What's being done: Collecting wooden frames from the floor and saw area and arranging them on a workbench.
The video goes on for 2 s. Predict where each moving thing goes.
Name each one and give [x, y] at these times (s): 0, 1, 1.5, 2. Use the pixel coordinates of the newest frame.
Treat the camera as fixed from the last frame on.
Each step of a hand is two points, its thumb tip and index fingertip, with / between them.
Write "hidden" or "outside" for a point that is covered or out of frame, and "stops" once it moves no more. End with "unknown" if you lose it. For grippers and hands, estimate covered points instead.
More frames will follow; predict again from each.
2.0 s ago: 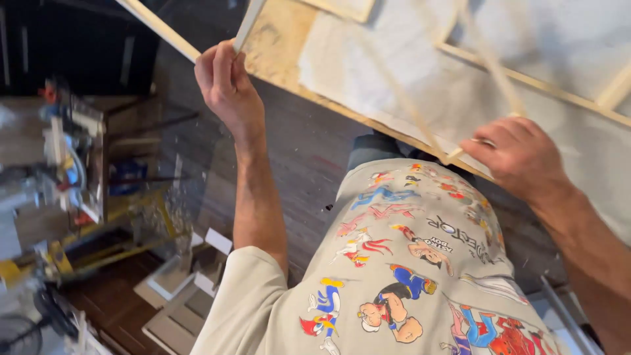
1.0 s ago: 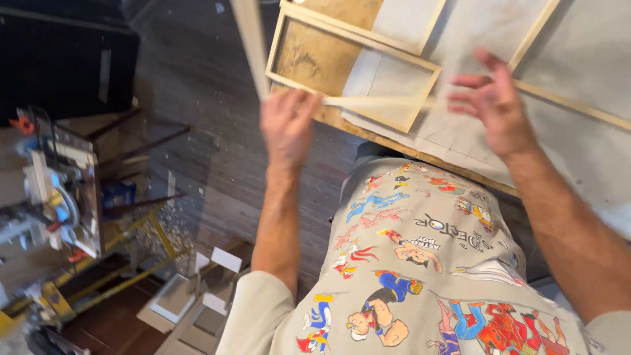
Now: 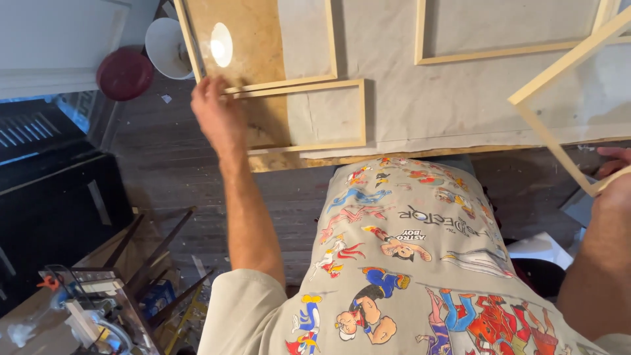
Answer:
large wooden frame: [596, 99] [614, 50] [611, 57] [603, 58]
medium wooden frame: [261, 30] [271, 49] stops
left hand: [227, 102]/[225, 82] [341, 47]/[345, 16] [344, 43]/[329, 20] [344, 37]/[329, 44]
right hand: [619, 158]/[597, 147] outside outside outside

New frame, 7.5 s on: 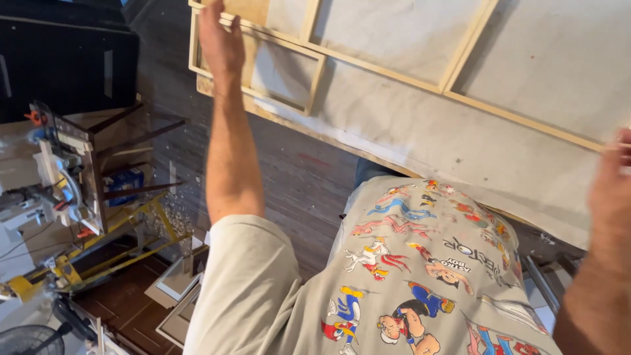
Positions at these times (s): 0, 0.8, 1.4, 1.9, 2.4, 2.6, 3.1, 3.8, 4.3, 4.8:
large wooden frame: hidden hidden hidden hidden [611, 155] [616, 156] outside outside outside outside
medium wooden frame: [261, 8] outside outside outside outside stops
large wooden frame: [557, 59] [557, 59] [557, 59] [548, 96] [544, 104] [533, 100] [522, 67] stops
left hand: [236, 16]/[225, 2] outside outside outside outside outside outside [328, 44]/[340, 31] [339, 55]/[352, 38] [343, 60]/[356, 44]

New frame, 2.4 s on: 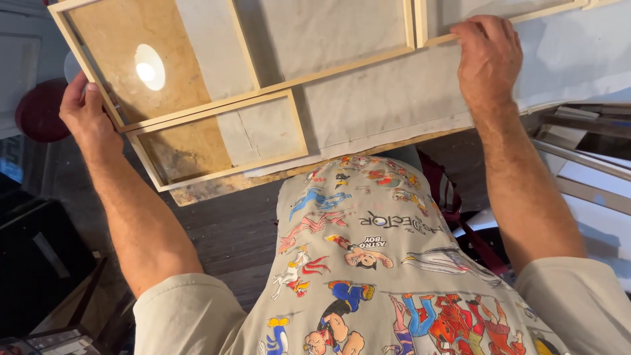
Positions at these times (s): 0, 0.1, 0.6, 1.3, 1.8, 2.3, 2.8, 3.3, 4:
large wooden frame: [616, 3] [619, 1] outside outside outside outside outside outside outside
large wooden frame: [493, 8] [484, 11] outside stops
left hand: [92, 82]/[89, 69] [91, 82]/[89, 68] [78, 94]/[71, 85] [300, 78]/[307, 59] [314, 81]/[320, 58] [320, 83]/[327, 61] [338, 75]/[341, 55] [391, 56]/[394, 22] [386, 57]/[385, 22]
right hand: [461, 31]/[454, 26] [458, 32]/[450, 28] [519, 39]/[525, 11] [602, 12]/outside [601, 3]/outside [588, 10]/[586, 2] [586, 8]/outside [591, 3]/outside [584, 18]/[583, 0]

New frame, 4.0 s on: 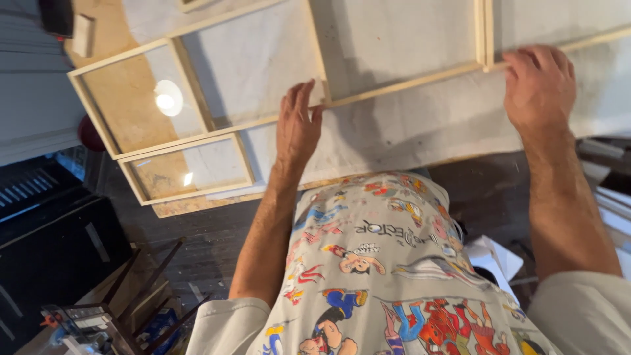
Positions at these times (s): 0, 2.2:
left hand: [319, 107]/[311, 80] [191, 173]/[192, 163]
right hand: [512, 73]/[506, 58] [270, 102]/[272, 110]

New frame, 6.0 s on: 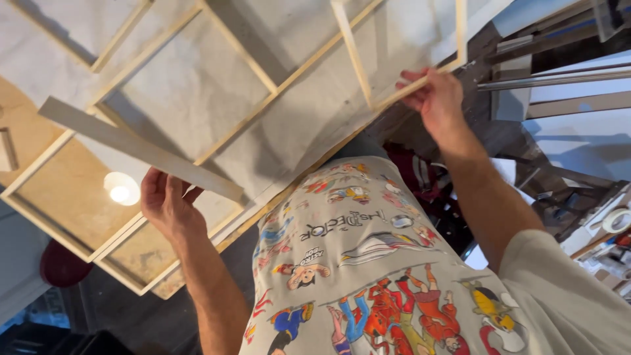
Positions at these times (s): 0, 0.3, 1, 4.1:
small wooden frame: [143, 148] [192, 156] [325, 96] hidden
small wooden frame: [404, 39] outside outside hidden
left hand: [174, 173]/[168, 163] [232, 162]/[227, 161] [312, 140]/[299, 139] [375, 46]/[365, 35]
right hand: [429, 71]/[415, 73] [489, 15]/[475, 13] outside outside

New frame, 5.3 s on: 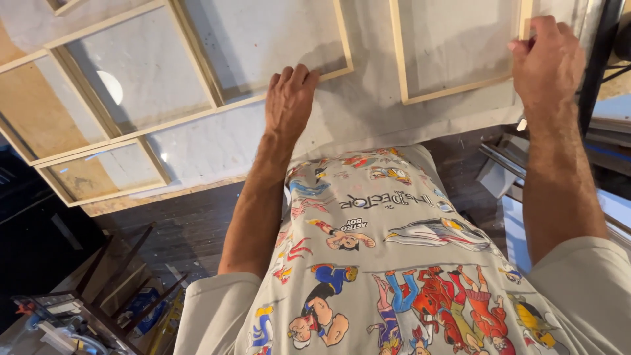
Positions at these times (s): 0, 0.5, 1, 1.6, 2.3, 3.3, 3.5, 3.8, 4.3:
large wooden frame: [461, 30] [474, 18] [474, 18] [474, 18] [474, 18] [474, 18] [474, 18] hidden hidden
medium wooden frame: [41, 108] [41, 108] [41, 108] [41, 108] [41, 108] [41, 108] [41, 108] [41, 108] [87, 95]
large wooden frame: [133, 67] [133, 67] [133, 67] [133, 67] [133, 67] [234, 69] [238, 85] stops
large wooden frame: [261, 35] [357, 50] [345, 46] [346, 44] [348, 40] [330, 55] [315, 70] [294, 85] [294, 85]
left hand: [297, 85]/[310, 80] [313, 93]/[308, 107] [298, 77]/[301, 88] [293, 75]/[294, 86] [226, 79]/[201, 66] [253, 146]/[246, 137] [182, 132]/[168, 121] [111, 116]/[84, 107] [122, 142]/[128, 140]
right hand: [511, 42]/[535, 22] [422, 83]/[434, 59] [407, 76]/[414, 61] [404, 77]/[413, 62] [416, 71]/[426, 55] [307, 101]/[310, 77] [306, 104]/[307, 83] [308, 98]/[309, 83] [267, 123]/[268, 109]

